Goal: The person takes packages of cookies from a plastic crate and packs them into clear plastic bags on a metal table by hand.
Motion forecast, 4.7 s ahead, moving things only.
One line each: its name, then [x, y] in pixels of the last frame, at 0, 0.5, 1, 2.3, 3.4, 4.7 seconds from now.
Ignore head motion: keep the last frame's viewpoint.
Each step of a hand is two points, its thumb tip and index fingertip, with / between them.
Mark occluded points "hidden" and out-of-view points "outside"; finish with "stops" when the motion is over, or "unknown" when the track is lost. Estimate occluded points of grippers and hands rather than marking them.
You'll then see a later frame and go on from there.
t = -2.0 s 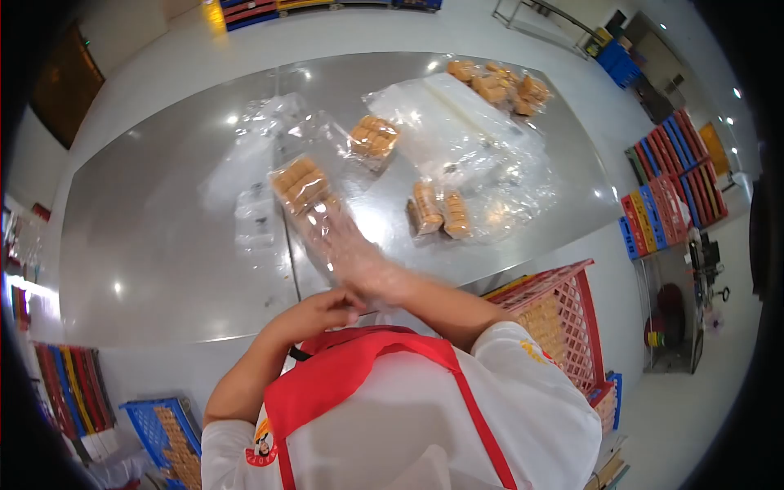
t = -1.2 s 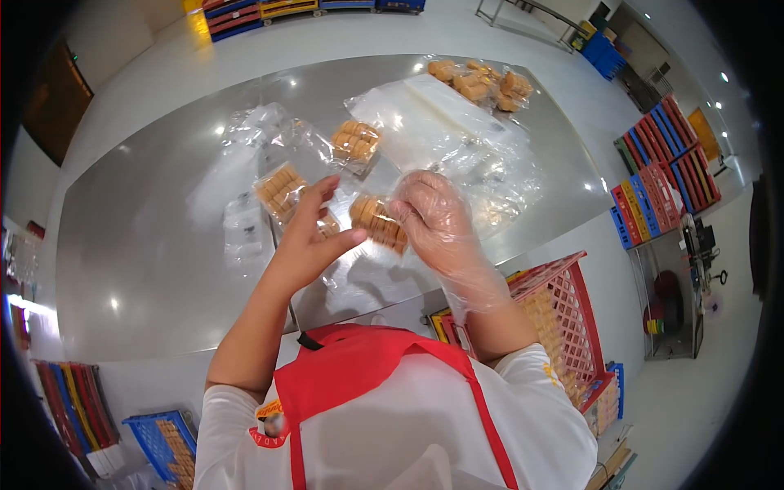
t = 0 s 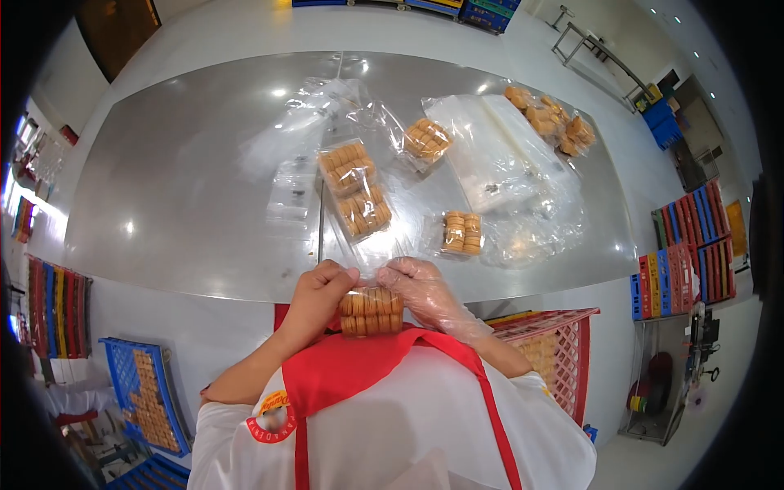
small wrapped pack of round cookies: [370, 310] [361, 314] [358, 310] [435, 289] [426, 262] hidden
left hand: [354, 274]/[354, 279] [336, 284]/[351, 280] [359, 329]/[344, 296] [398, 272]/[410, 255] [391, 262]/[414, 230] [401, 243]/[427, 204]
right hand: [379, 273]/[374, 280] [371, 277]/[361, 279] [366, 304]/[362, 296] [449, 290]/[435, 271] [433, 252]/[417, 234] [401, 202]/[387, 196]

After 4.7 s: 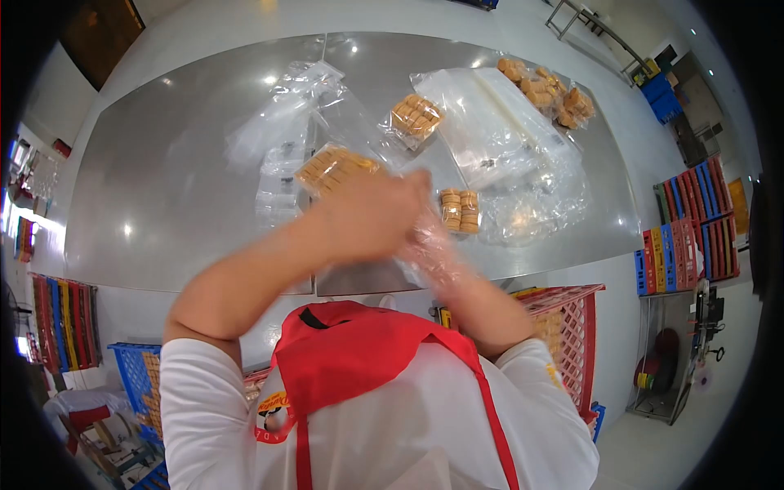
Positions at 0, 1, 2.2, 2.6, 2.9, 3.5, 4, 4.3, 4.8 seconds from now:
long clear bag filled with cookie packs: [343, 175] [365, 184] [310, 428] [332, 472] [324, 487] [304, 448] [306, 451] [306, 451] hidden
left hand: [389, 227]/[416, 183] [347, 171]/[344, 140] [313, 425]/[292, 415] [333, 481]/[330, 482] [322, 488]/outside [301, 448]/[301, 446] [330, 460]/[336, 458] [340, 448]/[341, 449] [325, 397]/[321, 400]
right hand: [386, 183]/[373, 177] [373, 152]/[393, 131] [304, 435]/[297, 437] [290, 458]/[281, 458] [313, 391]/[312, 379] [359, 379]/[365, 375] [395, 394]/[403, 390] [405, 403]/[410, 398] [448, 346]/[451, 341]

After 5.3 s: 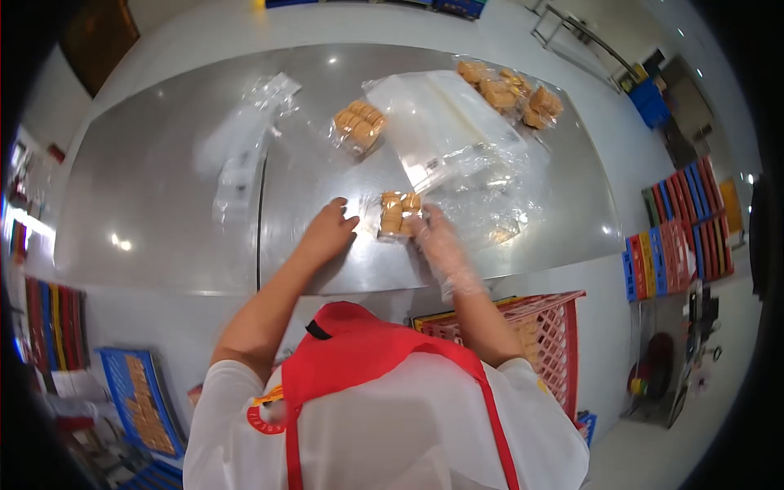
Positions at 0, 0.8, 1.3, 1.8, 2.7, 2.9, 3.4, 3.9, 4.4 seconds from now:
small wrapped pack of round cookies: [399, 214] [347, 243] [347, 248] [353, 251] [348, 267] [339, 247] [392, 212] [428, 204] [427, 240]
left hand: [353, 219]/[344, 204] [336, 215]/[341, 212] [328, 219]/[327, 216] [332, 227]/[341, 222] [325, 248]/[335, 241] [330, 226]/[339, 225] [365, 218]/[367, 176] [344, 182]/[345, 170] [311, 147]/[316, 138]
right hand: [417, 216]/[426, 212] [354, 210]/[352, 210] [351, 212]/[350, 217] [359, 221]/[357, 221] [355, 238]/[348, 240] [328, 258]/[341, 213] [417, 184]/[377, 166] [447, 200]/[434, 164] [440, 235]/[441, 213]

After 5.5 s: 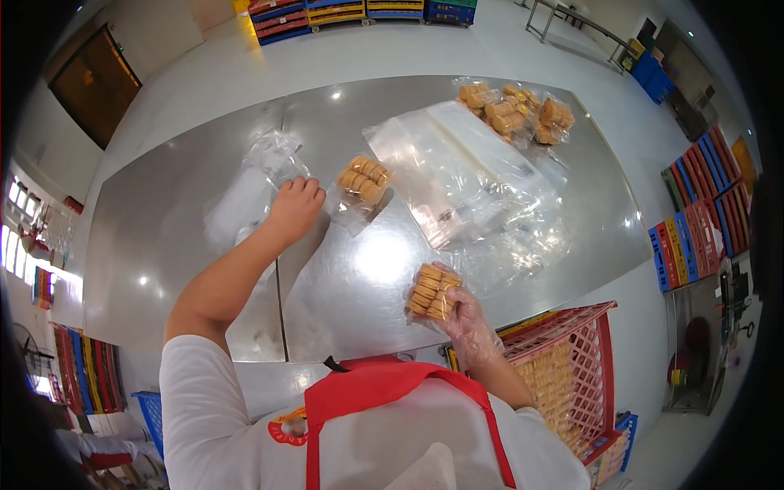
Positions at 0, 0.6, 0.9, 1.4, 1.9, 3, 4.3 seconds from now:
small wrapped pack of round cookies: [435, 292] [442, 235] [420, 251] [400, 220] [402, 233] [412, 192] [290, 222]
long clear plastic bag: [298, 190] [317, 224] [342, 269] [354, 207] [415, 261] [414, 225] [301, 253]
left hand: [309, 207]/[313, 199] [305, 208]/[319, 193] [315, 252]/[355, 216] [401, 291]/[431, 251] outside [415, 337]/[437, 326] [230, 265]/[231, 239]
right hand: [450, 294]/[437, 264] [441, 251]/[453, 194] [401, 314]/[446, 200] [421, 255]/[407, 220] [410, 249]/[409, 195] [415, 206]/[422, 166] [294, 244]/[271, 206]

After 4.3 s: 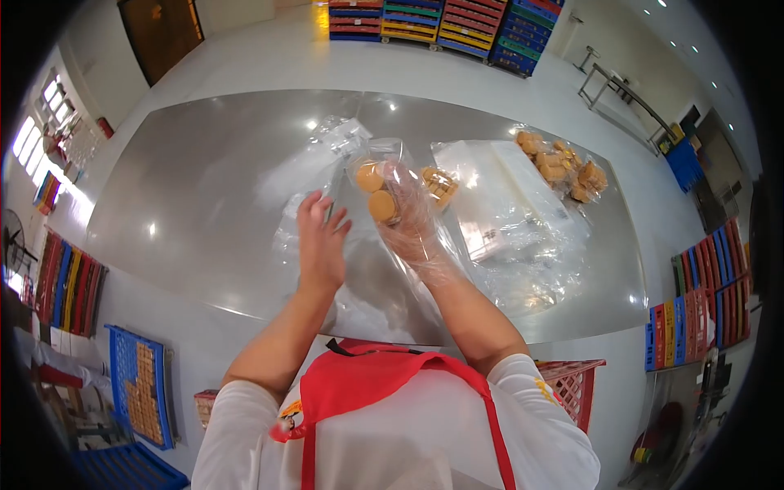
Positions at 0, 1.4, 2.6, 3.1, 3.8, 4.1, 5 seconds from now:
small wrapped pack of round cookies: [379, 192] [367, 220] stops
small wrapped pack of round cookies: [437, 186] [437, 186] [442, 180] [485, 255] [416, 324] [415, 325] [406, 329]
long clear plastic bag: [402, 214] [380, 239] [391, 241] stops
left hand: [316, 209]/[314, 190] [401, 297]/[406, 302] [434, 209]/[438, 199] [484, 228]/[493, 222] [403, 290]/[401, 287] [412, 297]/[409, 292] [390, 302]/[393, 308]
right hand: [376, 212]/[385, 168] [361, 225]/[350, 208] [501, 318]/[497, 312] [496, 248]/[496, 226] [426, 287]/[421, 291] [428, 287]/[418, 293] [420, 301]/[410, 308]

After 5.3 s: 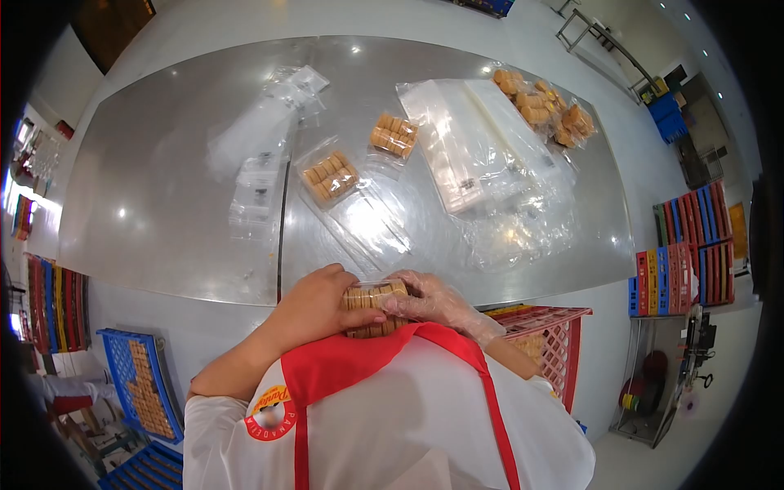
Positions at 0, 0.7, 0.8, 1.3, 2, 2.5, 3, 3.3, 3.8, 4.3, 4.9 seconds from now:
small wrapped pack of round cookies: [330, 178] [330, 178] [330, 178] [330, 178] [327, 185] [330, 203] [327, 197] [326, 222] [332, 180] [331, 169] [326, 158]
small wrapped pack of round cookies: [374, 306] [420, 244] [431, 246] [460, 269] [436, 242] [367, 225] [353, 214] [342, 201] [339, 169] [332, 160] [324, 138]
long clear plastic bag: [350, 205] [350, 205] [350, 205] [350, 205] [357, 199] [369, 229] [361, 225] [363, 223] [355, 204] [354, 195] [345, 179]
left hand: [378, 319]/[354, 292] [409, 253]/[400, 260] [413, 265]/[394, 266] [388, 284]/[400, 272] [405, 231]/[426, 195] [441, 286]/[454, 239] [432, 287]/[443, 243] [438, 302]/[452, 275] [432, 285]/[450, 263] [336, 174]/[303, 166] [317, 150]/[277, 139]
right hand: [384, 302]/[381, 292] [451, 255]/[422, 191] [441, 247]/[428, 200] [465, 279]/[470, 238] [408, 257]/[434, 200] [382, 217]/[373, 205] [385, 223]/[380, 218] [369, 204]/[370, 207] [368, 185]/[358, 182] [345, 181]/[350, 180] [347, 207]/[347, 203]

